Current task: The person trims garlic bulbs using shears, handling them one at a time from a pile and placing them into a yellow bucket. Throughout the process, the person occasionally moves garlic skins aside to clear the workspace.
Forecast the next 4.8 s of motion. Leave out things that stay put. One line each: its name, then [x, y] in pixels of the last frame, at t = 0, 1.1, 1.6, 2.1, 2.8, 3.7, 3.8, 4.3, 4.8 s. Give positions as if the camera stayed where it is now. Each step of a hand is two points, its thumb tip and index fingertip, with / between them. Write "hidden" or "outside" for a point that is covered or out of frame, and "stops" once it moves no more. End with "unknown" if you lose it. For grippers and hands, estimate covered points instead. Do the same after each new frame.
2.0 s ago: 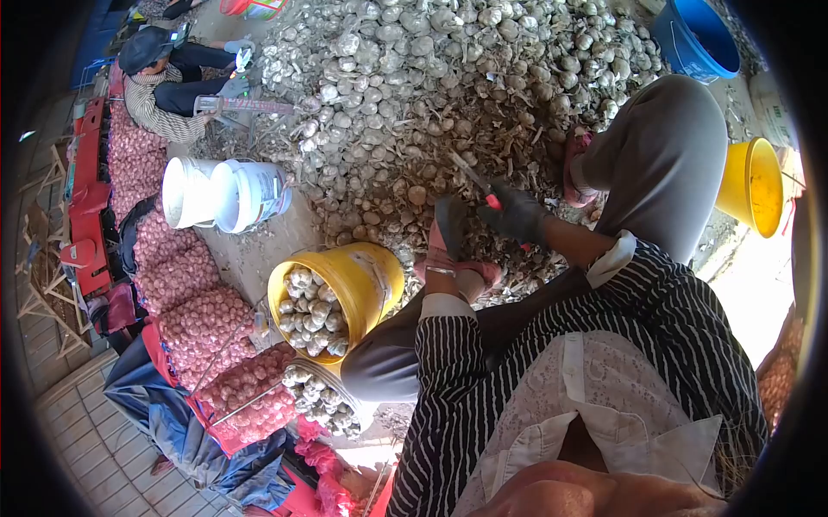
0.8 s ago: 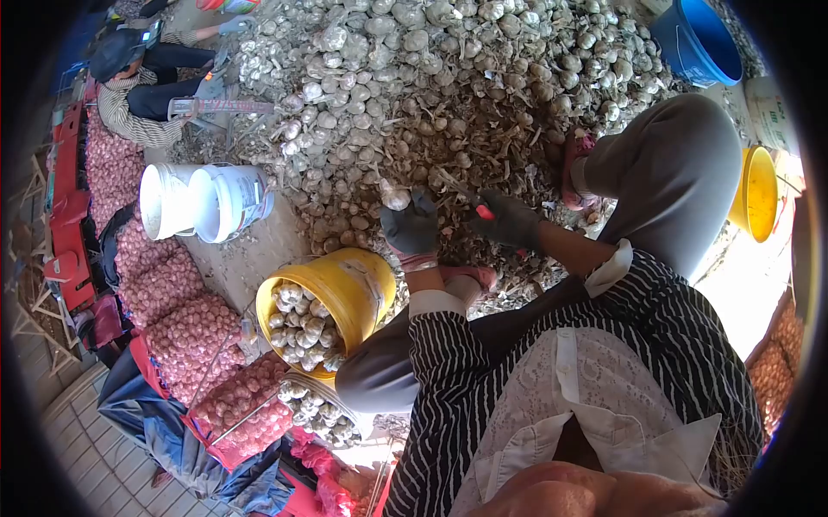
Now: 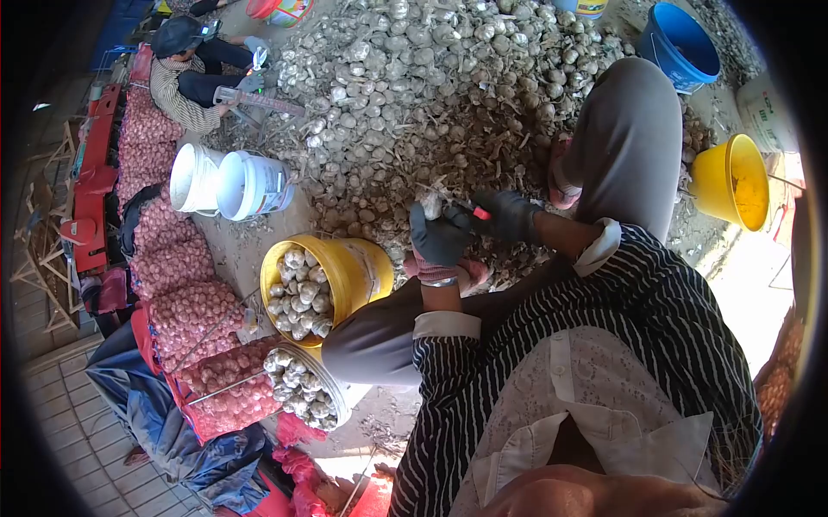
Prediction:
red-handled shears: [468, 208] [464, 206] [471, 172] [469, 237] hidden [493, 188] [493, 191] [454, 204] [471, 214]
garlic bulb: [431, 206] [415, 216] [421, 213] [428, 209] [413, 203] [385, 206] [391, 207] [412, 211] [430, 228]
left hand: [431, 202]/[443, 199] [407, 208]/[417, 207] [456, 196]/[471, 187] [424, 197]/[430, 186] [436, 202]/[420, 194] [400, 209]/[398, 185] [393, 210]/[392, 195] [427, 214]/[399, 203] [440, 239]/[430, 217]
right hand: [474, 225]/[478, 210] [460, 220]/[457, 215] [456, 188]/[456, 184] [478, 237]/[469, 214] [491, 228]/[483, 210] [510, 206]/[509, 184] [509, 209]/[506, 176] [479, 212]/[463, 170] [491, 224]/[469, 193]

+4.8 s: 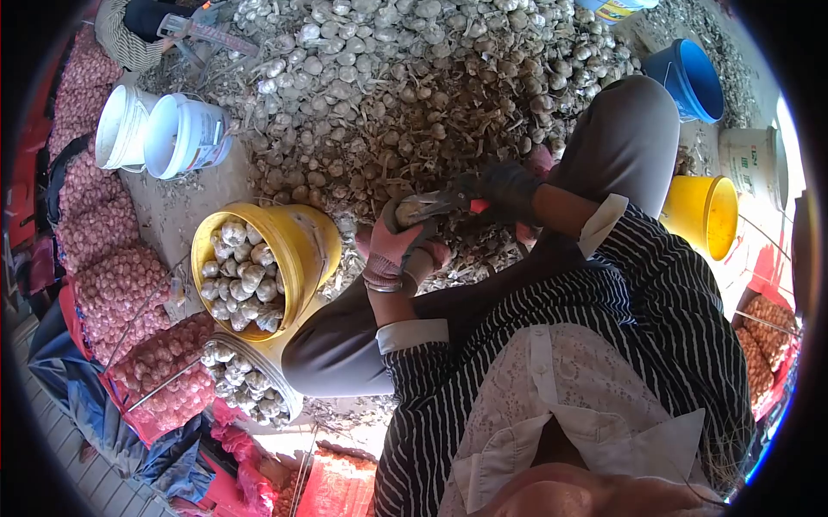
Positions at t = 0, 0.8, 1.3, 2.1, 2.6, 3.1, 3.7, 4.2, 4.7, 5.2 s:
red-handled shears: [461, 200] [465, 208] [470, 187] [463, 171] [470, 148] [459, 154] [463, 177] [459, 210] [451, 183] [454, 163]
garlic bulb: [410, 211] [415, 207] [452, 213] [427, 207] hidden hidden hidden hidden hidden hidden
garlic bulb: hidden hidden hidden hidden hidden [379, 152] [389, 202] [415, 219] [375, 214] hidden
left hand: [422, 225]/[409, 196] [427, 222]/[423, 207] [463, 239]/[462, 225] [442, 223]/[440, 213] [374, 177]/[367, 170] [383, 147]/[379, 146] [362, 196]/[385, 179] [419, 199]/[412, 187] [368, 212]/[367, 194] [348, 184]/[346, 182]
right hand: [483, 215]/[461, 176] [488, 224]/[477, 192] [482, 213]/[481, 198] [465, 201]/[467, 189] [453, 159]/[455, 176] [450, 175]/[458, 174] [466, 206]/[464, 175] [475, 214]/[456, 176] [452, 208]/[450, 210] [441, 176]/[441, 192]

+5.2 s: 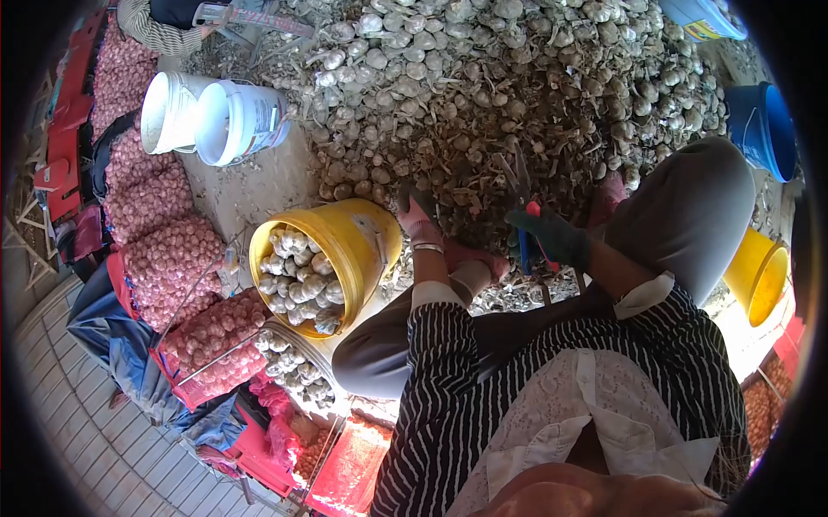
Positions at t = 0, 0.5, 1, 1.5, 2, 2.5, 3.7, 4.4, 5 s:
red-handled shears: [528, 199] [516, 211] [505, 209] [530, 236] [535, 218] [526, 233] [524, 205] [522, 202] [530, 226]
garlic bulb: hidden hidden [431, 188] [479, 222] [510, 237] [452, 231] hidden hidden hidden
left hand: [414, 189]/[412, 185] [394, 181]/[375, 179] [456, 203]/[449, 185] [492, 234]/[471, 206] [520, 249]/[510, 224] [448, 224]/[459, 226] [432, 214]/[424, 206] [397, 199]/[379, 184] [478, 228]/[462, 198]
right hand: [512, 214]/[510, 227] [506, 233]/[513, 237] [516, 229]/[522, 195] [548, 254]/[545, 215] [543, 243]/[545, 224] [532, 258]/[540, 226] [512, 226]/[518, 234] [513, 224]/[518, 216] [552, 244]/[549, 200]

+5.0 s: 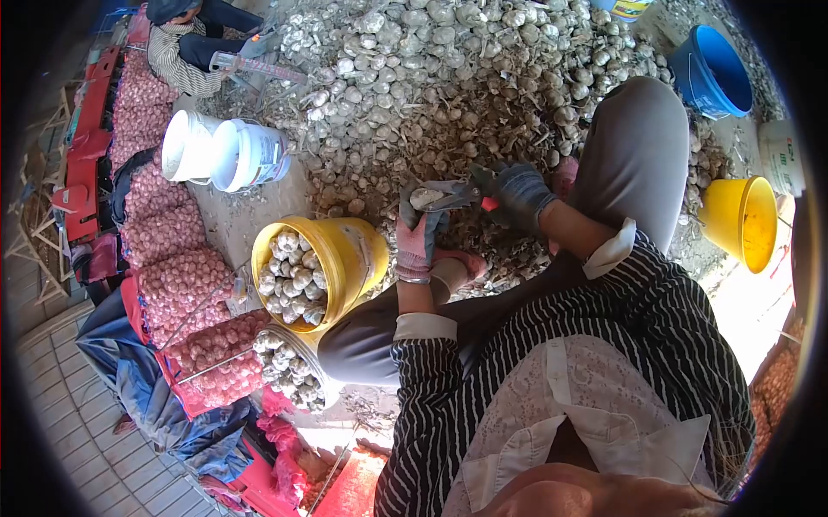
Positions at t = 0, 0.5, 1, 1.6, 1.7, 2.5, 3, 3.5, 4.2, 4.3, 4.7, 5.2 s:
red-handled shears: [472, 196] [482, 213] [478, 195] [477, 194] [483, 185] [473, 183] [469, 184] [475, 194] [473, 211] [472, 210] [470, 211] [487, 184]
garlic bulb: [424, 198] [445, 217] [404, 210] [377, 224] [307, 263] hidden hidden hidden hidden hidden hidden hidden
garlic bulb: hidden hidden hidden hidden hidden hidden [403, 173] [449, 194] [447, 221] [447, 220] [425, 209] [422, 214]
left hand: [429, 206]/[414, 184] [463, 221]/[444, 208] [432, 209]/[429, 201] [370, 238]/[375, 219] [322, 269]/[324, 239] [357, 194]/[350, 211] [403, 178]/[396, 169] [451, 197]/[443, 187] [468, 230]/[467, 212] [461, 223]/[462, 206] [447, 219]/[444, 207] [443, 222]/[439, 214]
right hand: [495, 210]/[485, 172] [504, 230]/[496, 202] [486, 220]/[487, 204] [475, 218]/[481, 217] [475, 205]/[481, 213] [463, 199]/[465, 201] [465, 201]/[476, 193] [480, 215]/[488, 201] [485, 231]/[480, 201] [481, 231]/[478, 203] [478, 233]/[483, 219] [478, 214]/[485, 206]

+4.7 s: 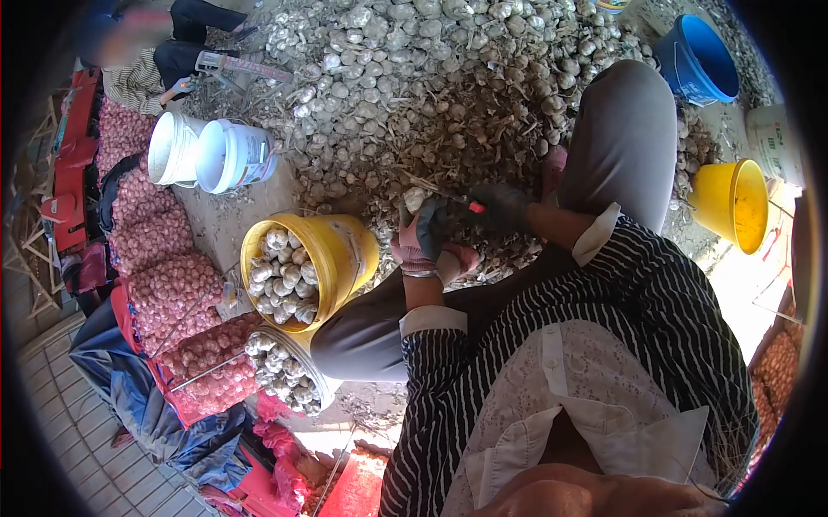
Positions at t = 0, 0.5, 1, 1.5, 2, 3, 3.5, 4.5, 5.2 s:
red-handled shears: [461, 200] [477, 172] [465, 199] [473, 210] [481, 196] [464, 164] [471, 176] [468, 185] [460, 200]
garlic bulb: [415, 200] [412, 206] [427, 200] [434, 214] [456, 214] hidden hidden hidden hidden
garlic bulb: hidden hidden hidden hidden hidden hidden hidden [427, 182] [420, 213]
left hand: [438, 210]/[435, 198] [434, 213]/[430, 205] [438, 204]/[415, 191] [454, 218]/[431, 201] [466, 223]/[450, 203] [324, 188]/[319, 200] [362, 183]/[358, 198] [400, 179]/[425, 166] [435, 222]/[410, 200]
right hand: [470, 222]/[474, 209] [470, 202]/[476, 195] [486, 214]/[477, 177] [498, 219]/[485, 192] [499, 210]/[492, 192] [452, 181]/[461, 191] [460, 192]/[468, 200] [478, 204]/[477, 183] [483, 209]/[463, 175]

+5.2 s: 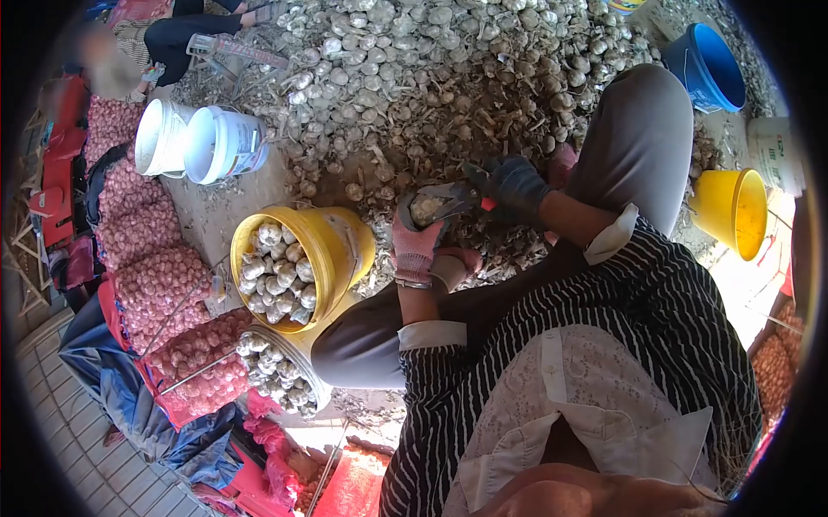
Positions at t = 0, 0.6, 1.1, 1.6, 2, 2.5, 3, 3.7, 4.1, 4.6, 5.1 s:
red-handled shears: [470, 196] [482, 206] [484, 184] [477, 155] [478, 175] [473, 164] [487, 176] [473, 203] [478, 208] [482, 189] [477, 162]
garlic bulb: [426, 208] [443, 211] [437, 208] hidden hidden hidden hidden hidden hidden hidden hidden
garlic bulb: hidden hidden hidden hidden hidden [435, 164] [405, 187] [430, 206] [440, 211] [423, 215] hidden
left hand: [442, 218]/[416, 194] [459, 222]/[436, 197] [449, 219]/[433, 196] [401, 193]/[393, 186] [383, 171]/[377, 179] [439, 171]/[417, 154] [427, 191]/[411, 178] [443, 213]/[418, 195] [449, 221]/[437, 202] [430, 230]/[422, 209] [394, 191]/[385, 191]
right hand: [493, 207]/[474, 170] [501, 216]/[487, 185] [505, 202]/[507, 193] [466, 171]/[469, 182] [473, 189]/[483, 182] [482, 184]/[492, 164] [494, 197]/[496, 177] [493, 210]/[475, 181] [501, 214]/[485, 189] [495, 209]/[494, 193] [468, 178]/[476, 186]

